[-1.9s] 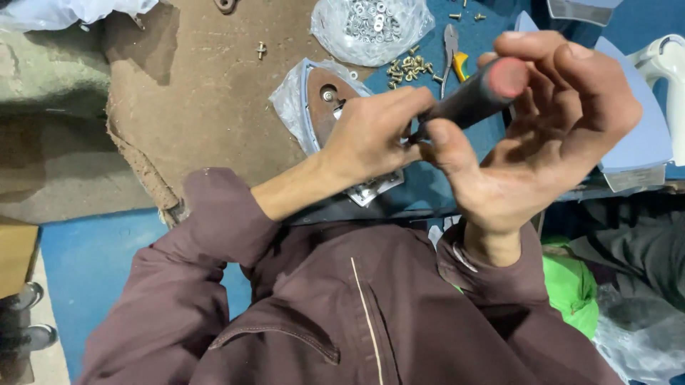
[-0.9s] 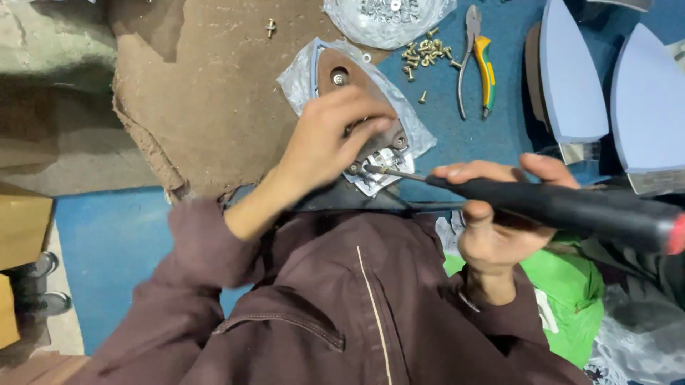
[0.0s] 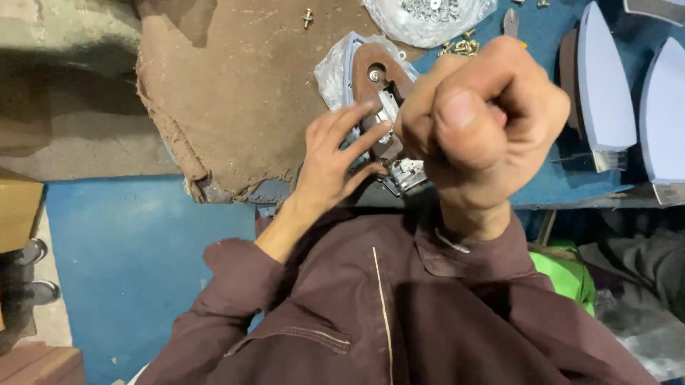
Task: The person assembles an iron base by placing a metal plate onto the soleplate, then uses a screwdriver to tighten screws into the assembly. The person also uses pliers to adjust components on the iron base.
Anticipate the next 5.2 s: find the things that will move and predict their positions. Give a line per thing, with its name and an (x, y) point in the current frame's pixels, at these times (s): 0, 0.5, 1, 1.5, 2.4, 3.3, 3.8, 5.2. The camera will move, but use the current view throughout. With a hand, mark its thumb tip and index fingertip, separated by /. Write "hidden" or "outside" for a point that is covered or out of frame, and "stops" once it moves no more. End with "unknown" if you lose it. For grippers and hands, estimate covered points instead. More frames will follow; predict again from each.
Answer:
black screwdriver with red cap: (471, 126) (477, 134) (484, 142) (505, 198) (655, 167) outside outside (492, 161)
left hand: (389, 169)/(386, 139) (398, 175)/(416, 155) (391, 168)/(416, 147) (388, 168)/(396, 163) (459, 88)/(466, 87) (389, 67)/(391, 62) (396, 73)/(402, 15) (378, 70)/(370, 69)
right hand: (458, 109)/(466, 134) (538, 179)/(513, 204) (456, 185)/(526, 97) (434, 196)/(481, 151) outside/(667, 137) (409, 21)/outside outside (505, 176)/(475, 159)

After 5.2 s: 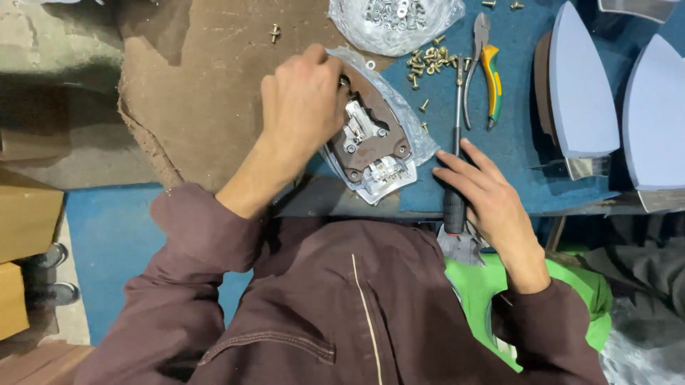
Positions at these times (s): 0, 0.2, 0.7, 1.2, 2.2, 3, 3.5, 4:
brown metal plate: (362, 124) (362, 124) (362, 124) (349, 118) (439, 88) (351, 133) stops
blue-rimmed iron soleplate in plastic wrap: (364, 130) (364, 130) (364, 130) (350, 123) (356, 122) (345, 130) stops
screw with washer: hidden hidden hidden (326, 82) (263, 99) stops
left hand: (337, 83)/(329, 82) (328, 98)/(338, 88) (334, 107)/(338, 105) (312, 82)/(312, 78) (331, 144)/(315, 103) (309, 143)/(310, 103) (312, 149)/(312, 109) (327, 201)/(316, 123)
right hand: (471, 186)/(437, 169) (474, 176)/(450, 158) (399, 120)/(406, 99) (371, 118)/(392, 101) (433, 95)/(436, 87) (365, 131)/(382, 118) (364, 129)/(382, 119) (377, 192)/(377, 115)

